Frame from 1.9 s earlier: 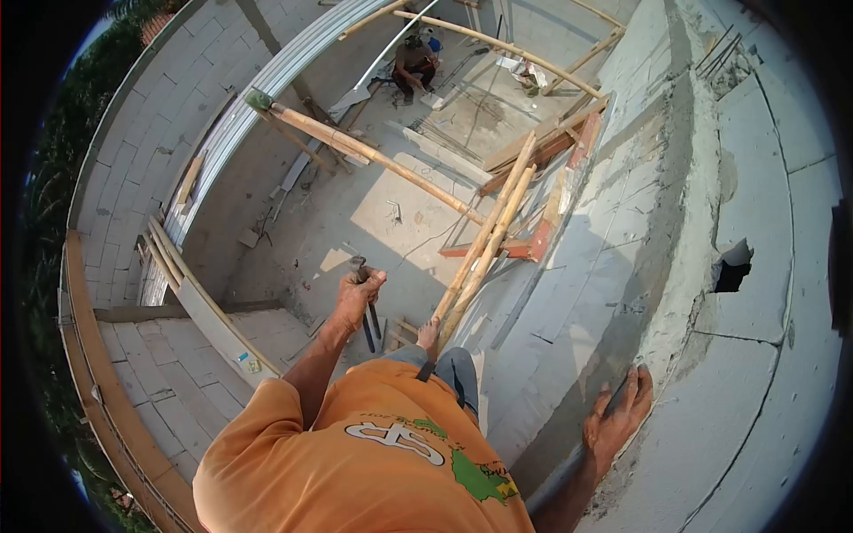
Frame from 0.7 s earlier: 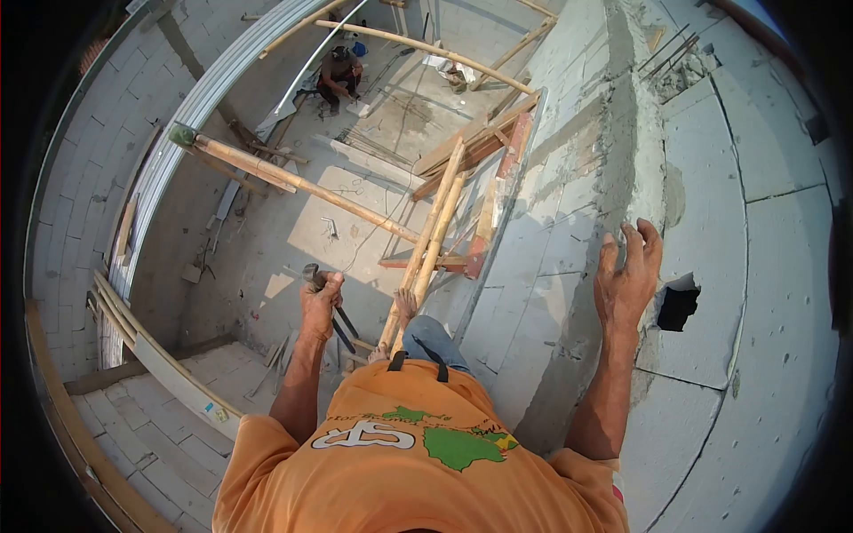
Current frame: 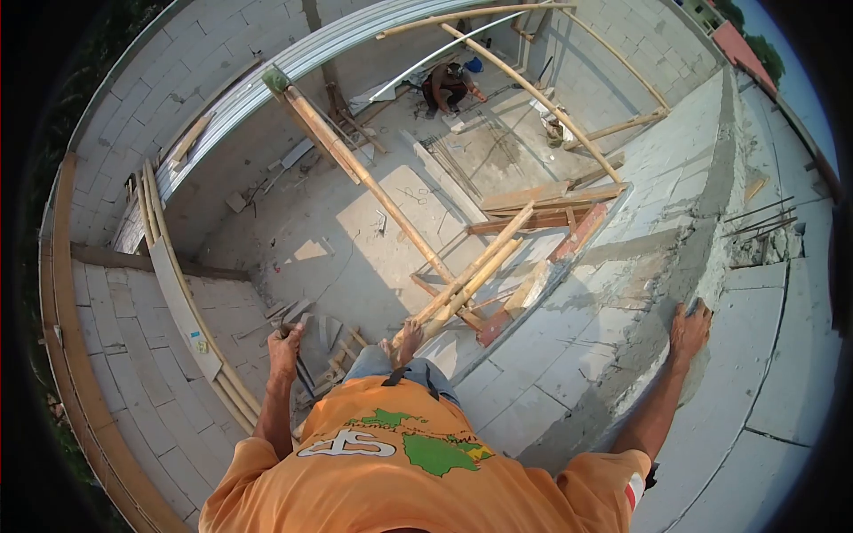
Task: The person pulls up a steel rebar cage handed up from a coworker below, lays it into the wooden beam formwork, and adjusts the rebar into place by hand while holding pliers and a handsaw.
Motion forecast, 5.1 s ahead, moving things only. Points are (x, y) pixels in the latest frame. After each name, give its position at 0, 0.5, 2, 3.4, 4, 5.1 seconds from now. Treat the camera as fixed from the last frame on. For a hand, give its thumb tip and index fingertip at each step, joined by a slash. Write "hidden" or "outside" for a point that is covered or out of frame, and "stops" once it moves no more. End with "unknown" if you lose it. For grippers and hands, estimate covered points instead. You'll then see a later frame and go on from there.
hammer and chisel bunch: (295, 357) (306, 350) (315, 336) (307, 364) (306, 380) (308, 375)
left hand: (300, 320)/(299, 328) (314, 317)/(312, 326) (326, 304)/(325, 314) (311, 332)/(311, 339) (312, 351)/(311, 358) (318, 350)/(317, 356)

